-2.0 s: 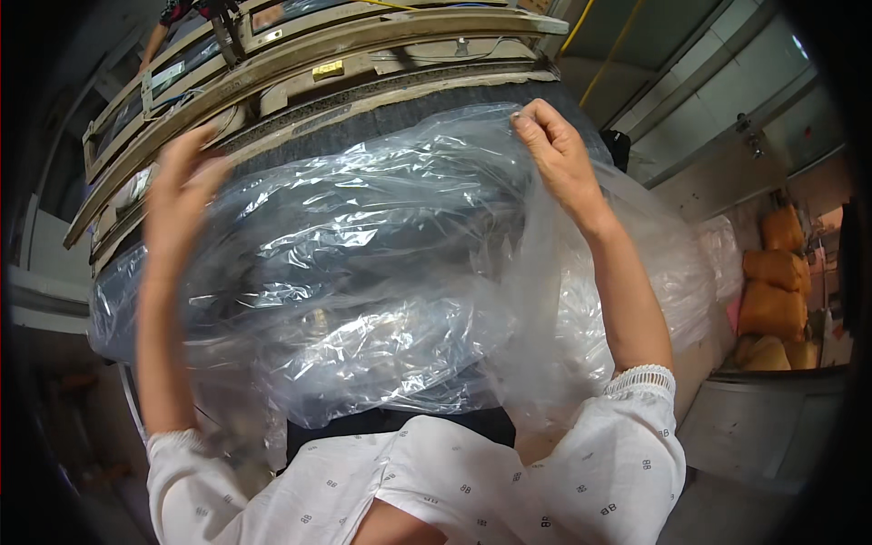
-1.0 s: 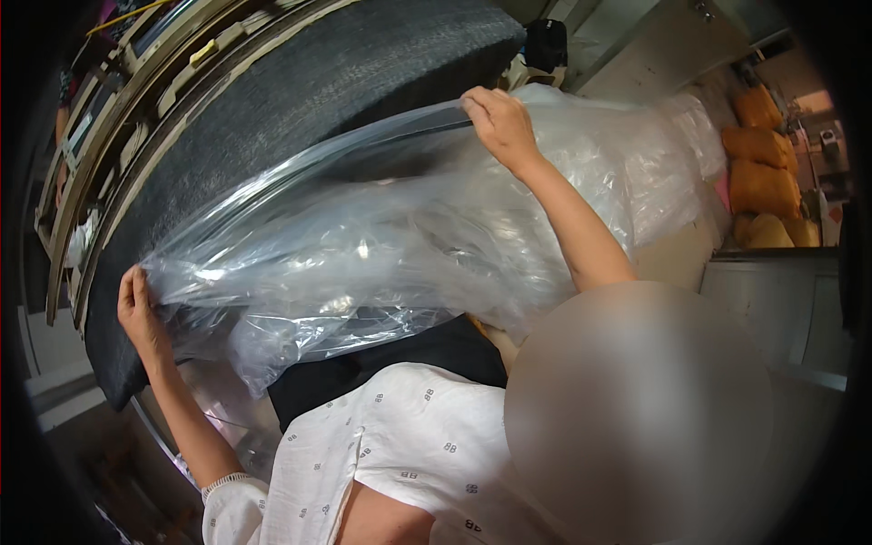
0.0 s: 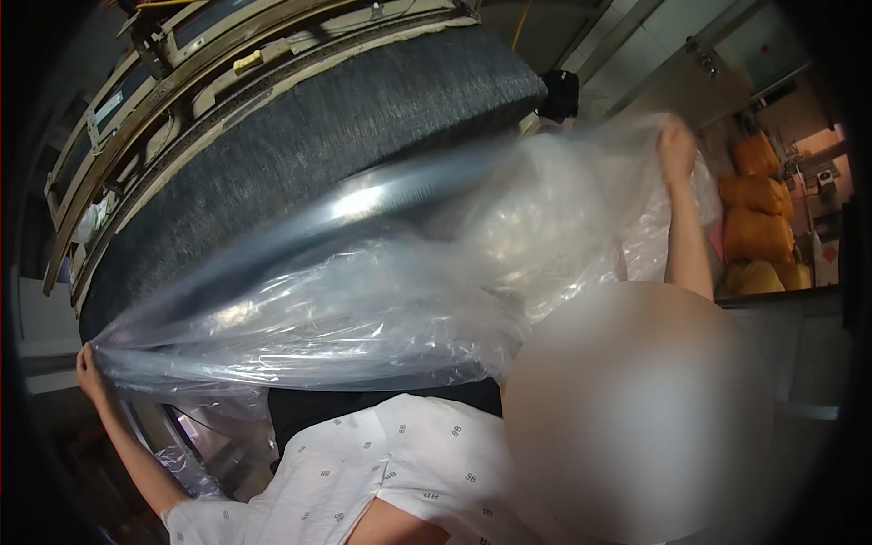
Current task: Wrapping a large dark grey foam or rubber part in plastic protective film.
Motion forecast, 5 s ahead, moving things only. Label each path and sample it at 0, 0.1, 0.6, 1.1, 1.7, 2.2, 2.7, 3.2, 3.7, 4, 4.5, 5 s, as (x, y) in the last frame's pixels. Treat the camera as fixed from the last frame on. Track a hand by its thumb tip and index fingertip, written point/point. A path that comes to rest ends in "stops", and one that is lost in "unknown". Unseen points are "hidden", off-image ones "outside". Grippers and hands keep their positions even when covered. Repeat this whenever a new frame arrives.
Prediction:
clear plastic film: (381, 272) (382, 214) (364, 237) (243, 287) (209, 313) (198, 306) (312, 270) (338, 251) (340, 251) (333, 246) (327, 255) (291, 246)
left hand: (85, 347)/(87, 345) (95, 345)/(96, 346) (89, 356)/(90, 355) (87, 311)/(87, 310) (82, 293)/(87, 292) (87, 299)/(87, 298) (88, 291)/(87, 293) (85, 362)/(84, 363) (87, 357)/(85, 358) (86, 360)/(84, 359) (95, 438)/(92, 431) (74, 350)/(73, 348)
right hand: (663, 118)/(666, 117) (675, 29)/(676, 17) (481, 59)/(485, 35) (503, 37)/(512, 35) (115, 310)/(101, 274) (382, 168)/(348, 157) (757, 142)/(751, 121) (493, 138)/(496, 96) (471, 85)/(481, 72) (459, 54)/(460, 61) (419, 57)/(425, 55) (434, 26)/(436, 28)

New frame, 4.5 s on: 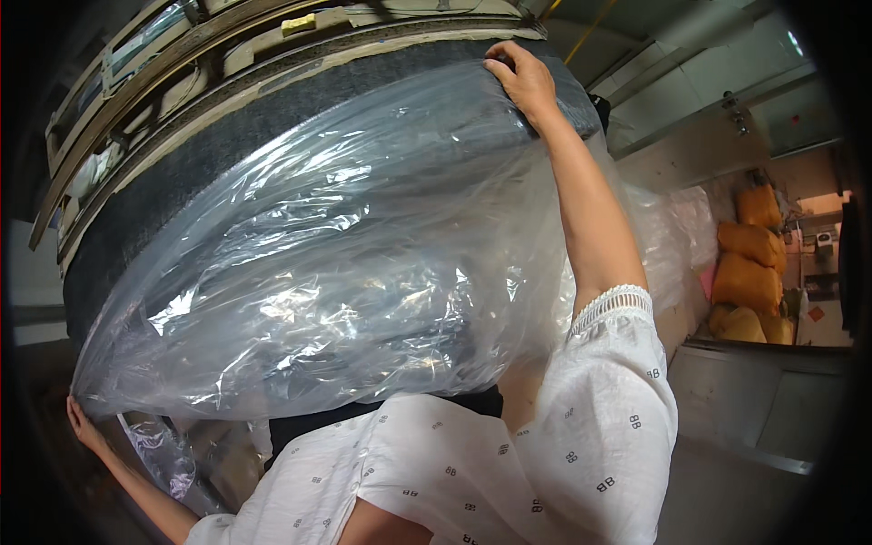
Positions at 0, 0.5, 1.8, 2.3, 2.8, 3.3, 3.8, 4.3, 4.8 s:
clear plastic film: (354, 252) (315, 235) (332, 195) (375, 247) (461, 268) (455, 237) (338, 253) (261, 262) (206, 295)
left hand: (71, 403)/(68, 394) (58, 305)/(57, 302) (61, 264)/(65, 263) (256, 108)/(252, 65) (246, 143)/(245, 140) (79, 296)/(82, 297) (90, 275)/(92, 272) (88, 239)/(89, 240) (90, 234)/(91, 235)
right hand: (489, 64)/(494, 63) (506, 34)/(507, 36) (529, 23)/(535, 32) (535, 111)/(546, 116) (610, 348)/(614, 347) (684, 90)/(690, 85) (559, 71)/(559, 60) (279, 86)/(284, 82) (140, 210)/(129, 209)

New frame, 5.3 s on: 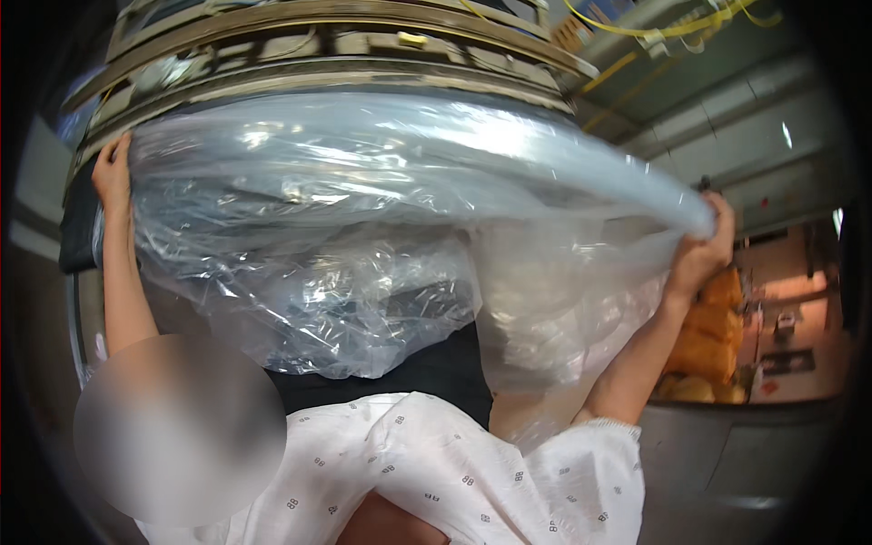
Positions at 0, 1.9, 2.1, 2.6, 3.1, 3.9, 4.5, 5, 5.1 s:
clear plastic film: (402, 218) (374, 236) (364, 232) (358, 201) (358, 197) (352, 206) (390, 242) (457, 234) (464, 234)
right hand: (701, 228)/(708, 201) (502, 124)/(510, 127) (508, 98)/(511, 96) (526, 87)/(527, 88) (528, 84)/(543, 91) (524, 106)/(515, 109) (489, 142)/(488, 133) (490, 169)/(493, 146) (503, 170)/(496, 150)

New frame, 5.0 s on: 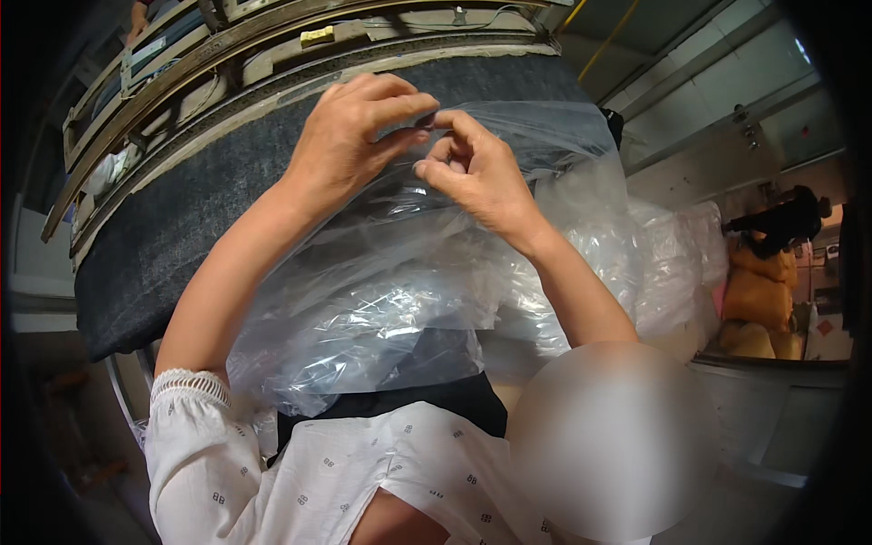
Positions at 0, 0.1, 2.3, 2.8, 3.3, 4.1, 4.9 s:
clear plastic film: (395, 266) (402, 265) (412, 232) (326, 249) (281, 247) (215, 294) (232, 276)
left hand: (412, 126)/(423, 98) (427, 139)/(441, 114) unknown
right hand: (426, 168)/(428, 134) (435, 169)/(429, 139) (570, 99)/(577, 84) (593, 93)/(588, 86) (251, 133)/(252, 136) (139, 358)/(147, 357) (714, 338)/(717, 208)

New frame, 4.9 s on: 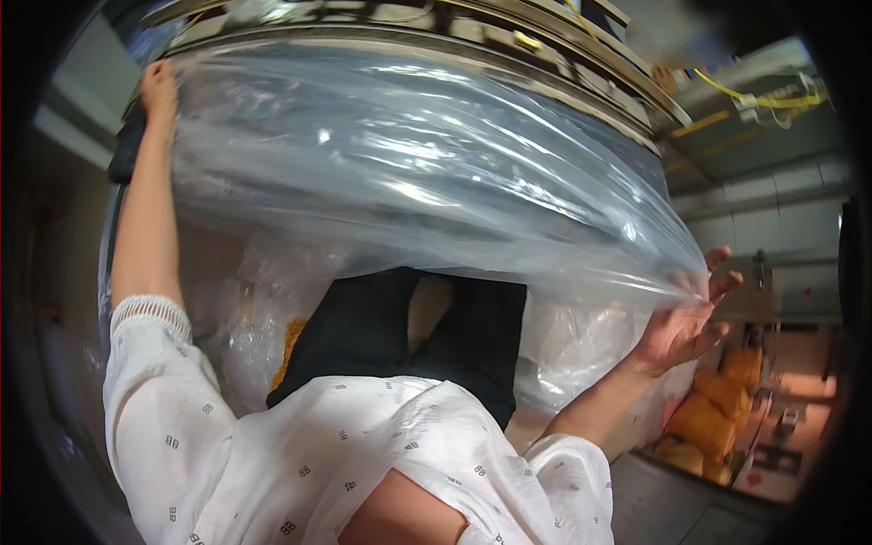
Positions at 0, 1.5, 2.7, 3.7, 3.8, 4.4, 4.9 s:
clear plastic film: (416, 177) (453, 199) (422, 147) (416, 151) (426, 156) (427, 165) (527, 186)
left hand: (168, 61)/(167, 62) (91, 148)/(84, 146) (145, 86)/(145, 88) (141, 71)/(138, 76) (131, 78)/(132, 83) (72, 118)/(72, 120) (404, 87)/(397, 81)
right hand: (728, 343)/(739, 283) (613, 166)/(628, 159) (675, 141)/(677, 138) (646, 135)/(654, 142) (652, 136)/(656, 143) (621, 168)/(626, 164) (628, 204)/(645, 196)

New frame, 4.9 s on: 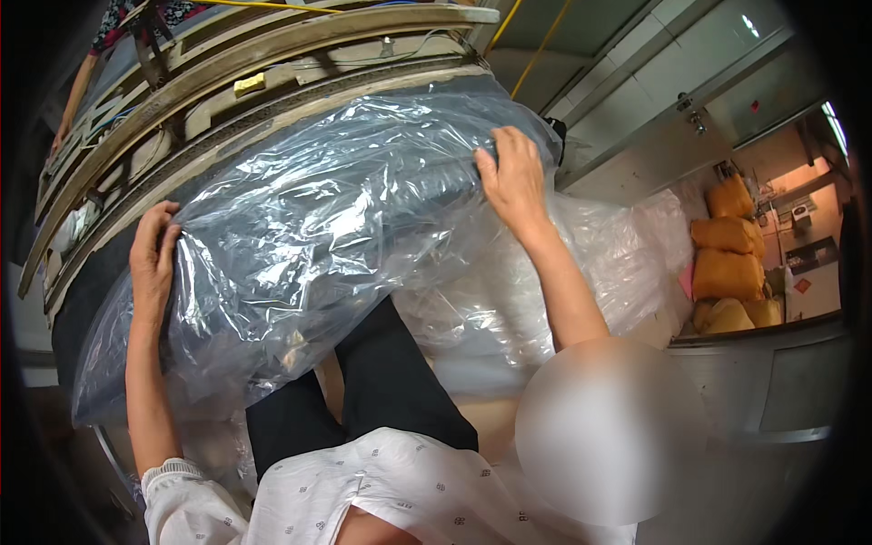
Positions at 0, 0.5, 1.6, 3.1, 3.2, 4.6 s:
clear plastic film: (327, 232) (318, 247) (272, 289) (234, 242) (236, 241) (231, 272)
left hand: (173, 226)/(167, 224) (96, 351)/(97, 355) (120, 483)/(116, 481) (73, 263)/(73, 277) (71, 264)/(72, 276) (269, 308)/(267, 299)
right hand: (478, 157)/(496, 133) (420, 197)/(409, 154) (342, 144)/(359, 139) (393, 66)/(418, 63) (396, 63)/(421, 62) (404, 156)/(406, 143)

